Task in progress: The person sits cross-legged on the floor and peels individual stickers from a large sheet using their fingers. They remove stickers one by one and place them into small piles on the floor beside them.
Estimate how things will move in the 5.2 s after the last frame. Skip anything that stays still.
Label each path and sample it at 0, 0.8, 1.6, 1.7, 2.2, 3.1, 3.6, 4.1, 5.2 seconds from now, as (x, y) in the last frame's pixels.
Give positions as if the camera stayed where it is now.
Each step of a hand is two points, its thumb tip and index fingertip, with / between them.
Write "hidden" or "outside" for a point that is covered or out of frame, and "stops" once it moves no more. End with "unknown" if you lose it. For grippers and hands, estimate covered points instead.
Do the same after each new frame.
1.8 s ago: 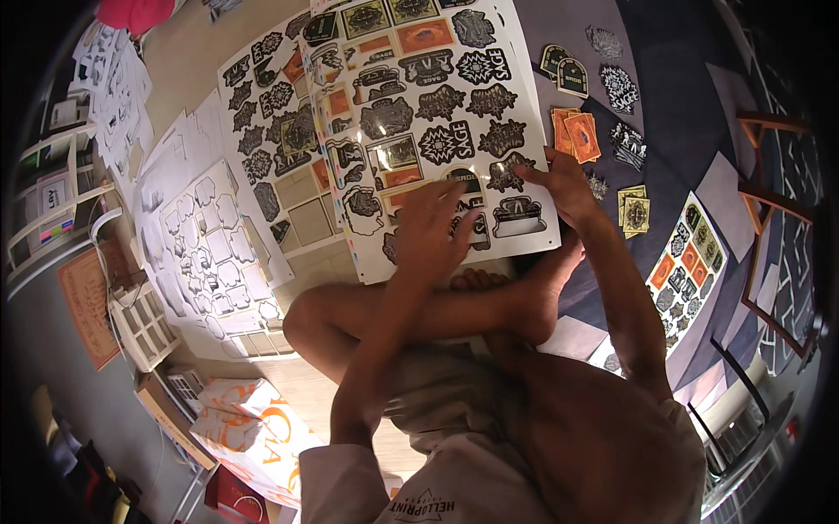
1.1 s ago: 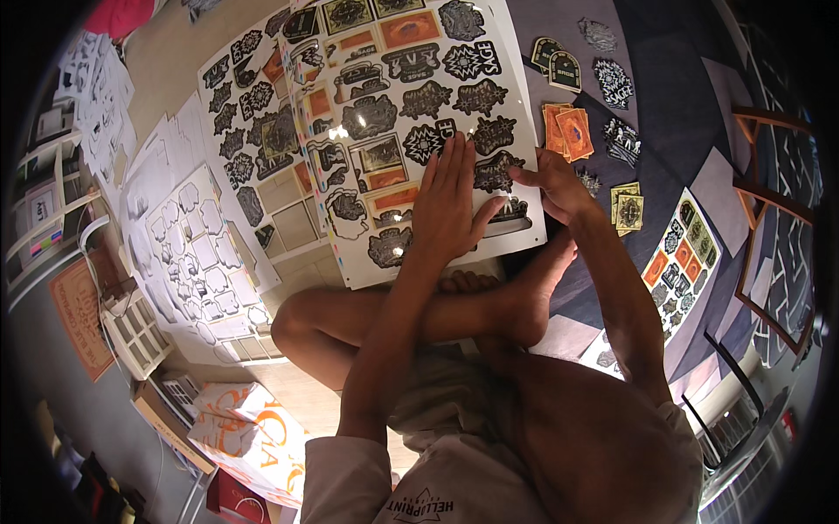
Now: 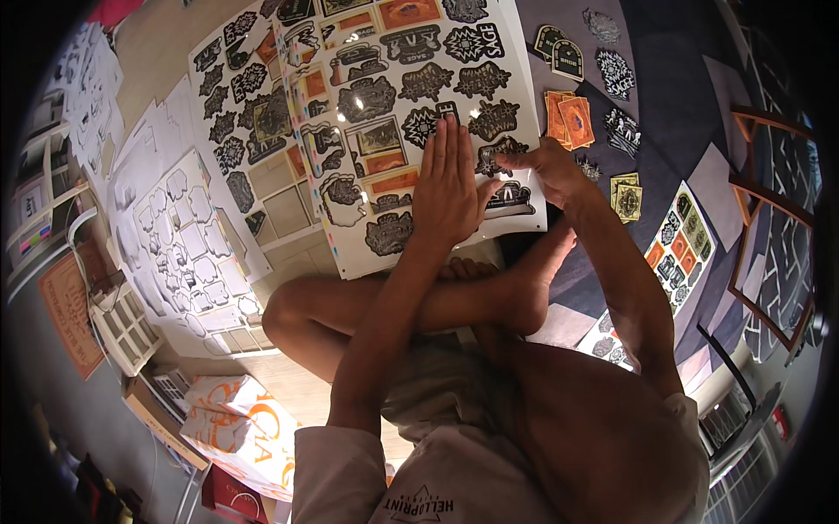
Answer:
left hand: (500, 181)/(459, 130) (509, 157)/(494, 156) (508, 158)/(490, 162) (508, 159)/(489, 165) (507, 157)/(492, 162) (502, 157)/(495, 165) (498, 150)/(489, 160) (513, 173)/(486, 170) (521, 157)/(502, 162)
right hand: (497, 160)/(493, 138) (527, 140)/(516, 158) (515, 172)/(505, 172) (515, 173)/(506, 172) (515, 168)/(507, 171) (506, 170)/(488, 158) (501, 170)/(491, 160) (521, 179)/(511, 172) (515, 185)/(508, 179)

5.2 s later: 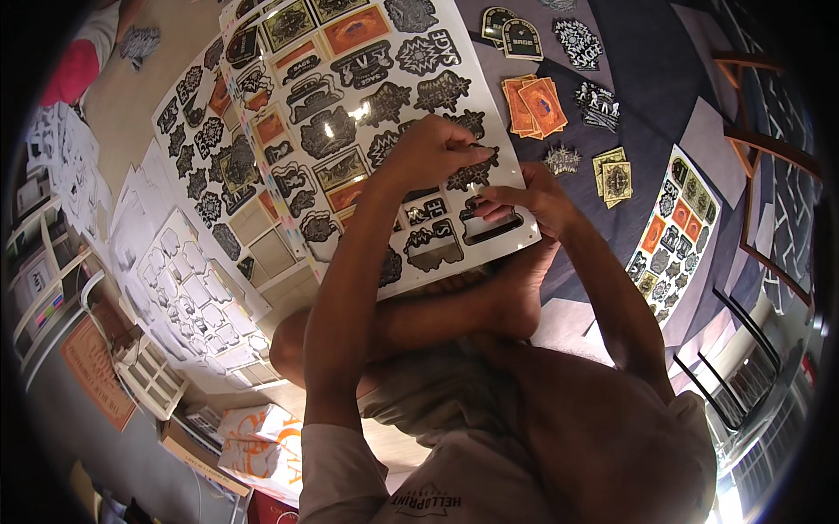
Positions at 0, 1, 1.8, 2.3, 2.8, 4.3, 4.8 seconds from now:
left hand: (488, 158)/(469, 166) (472, 175)/(444, 175) (482, 179)/(460, 175) (485, 178)/(476, 170) (476, 167)/(466, 160) (482, 174)/(464, 169) (481, 173)/(463, 169)
right hand: (487, 188)/(480, 181) (475, 196)/(477, 184) (494, 155)/(491, 164) (499, 147)/(501, 168) (499, 147)/(498, 164) (490, 194)/(494, 171) (490, 194)/(489, 174)

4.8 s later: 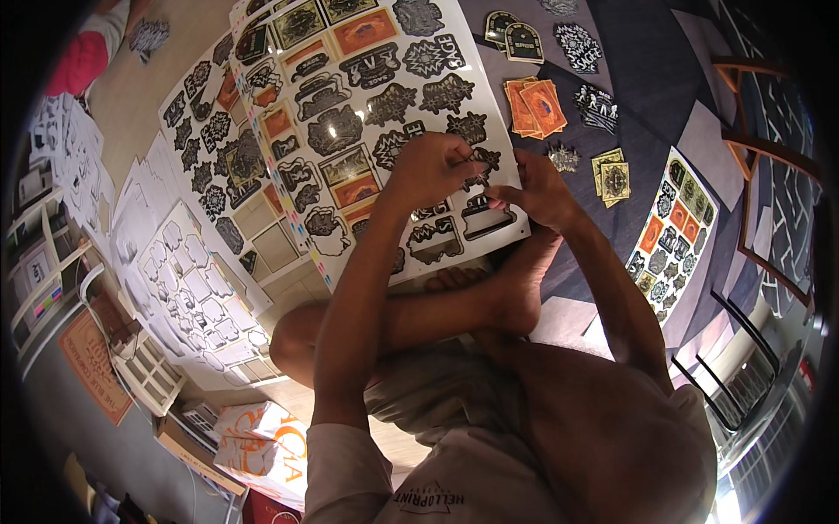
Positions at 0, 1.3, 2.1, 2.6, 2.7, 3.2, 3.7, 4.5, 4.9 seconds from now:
left hand: (483, 171)/(465, 168) (474, 175)/(456, 173) (473, 176)/(447, 174) (472, 179)/(443, 174) (473, 178)/(447, 172) (478, 174)/(468, 151) (479, 197)/(483, 184) stops

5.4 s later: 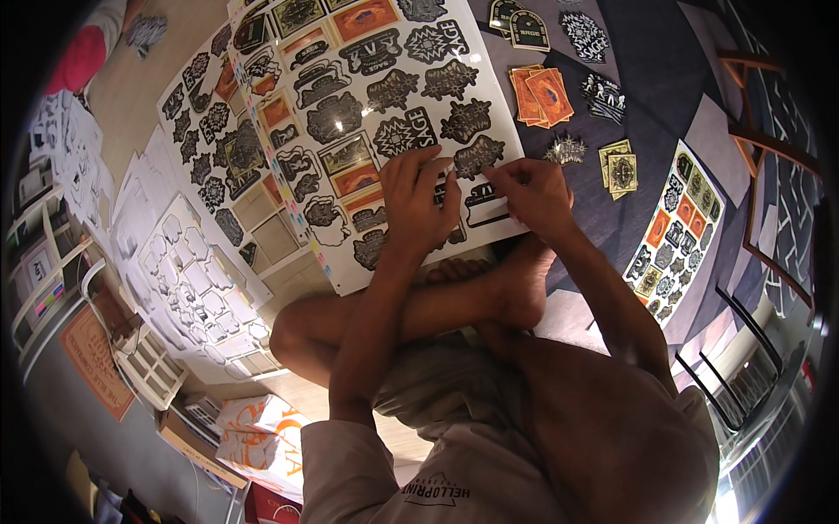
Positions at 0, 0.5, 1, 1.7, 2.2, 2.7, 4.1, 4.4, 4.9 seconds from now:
black spiky logo sticker: (478, 157) (477, 157) (478, 156) (480, 156) (473, 157) (479, 156) (482, 157) (499, 182) (576, 153)
left hand: (450, 177)/(448, 163) (451, 177)/(448, 160) (460, 169)/(456, 151) (466, 160)/(469, 150) (468, 180)/(466, 153) (462, 175)/(468, 152) (461, 175)/(456, 158) (471, 199)/(473, 173) (447, 208)/(436, 171)
right hand: (491, 178)/(499, 183) (488, 175)/(493, 176) (483, 172)/(488, 180) (486, 160)/(504, 153) (483, 161)/(488, 152) (484, 178)/(494, 177) (510, 168)/(520, 154) (507, 183)/(511, 156) (595, 161)/(589, 151)

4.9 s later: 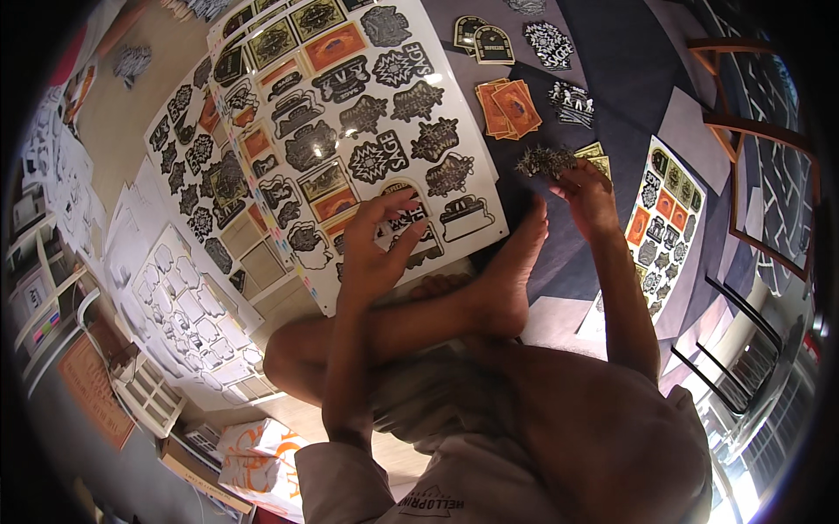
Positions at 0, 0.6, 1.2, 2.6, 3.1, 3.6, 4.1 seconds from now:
left hand: (422, 226)/(409, 192) (441, 203)/(428, 181) (448, 179)/(439, 172) (434, 156)/(413, 123) (442, 159)/(410, 121) (436, 142)/(402, 106) (431, 131)/(388, 90)
right hand: (568, 167)/(561, 157) (476, 177)/(497, 163) (484, 184)/(498, 176) (446, 135)/(445, 135) (441, 140)/(435, 128) (434, 105)/(430, 103) (430, 107)/(423, 96)

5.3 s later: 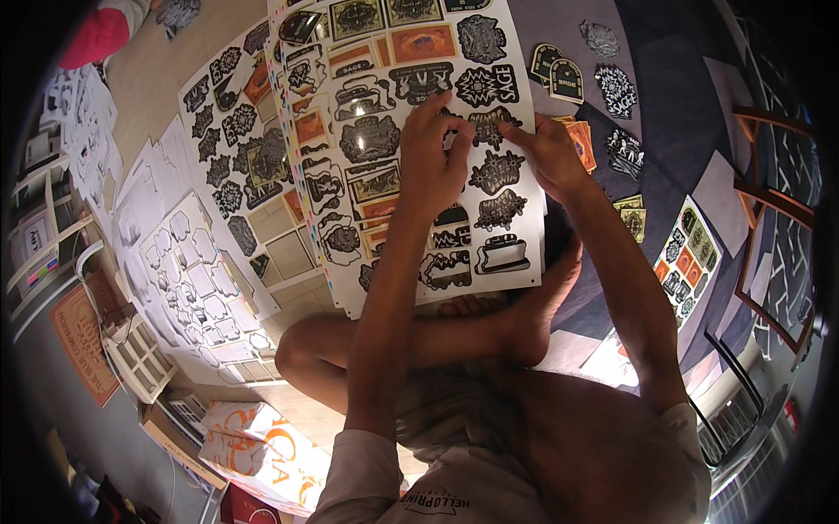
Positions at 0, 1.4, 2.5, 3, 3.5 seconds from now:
black spiky logo sticker: (492, 127) (494, 128) (493, 128) (506, 140) (588, 198)
left hand: (469, 137)/(465, 129) (484, 129)/(474, 122) (494, 117)/(480, 125) (527, 154)/(510, 141) (382, 118)/(365, 110)
right hand: (501, 126)/(491, 117) (515, 121)/(499, 123) (505, 149)/(502, 143) (538, 144)/(531, 125) (610, 201)/(611, 211)

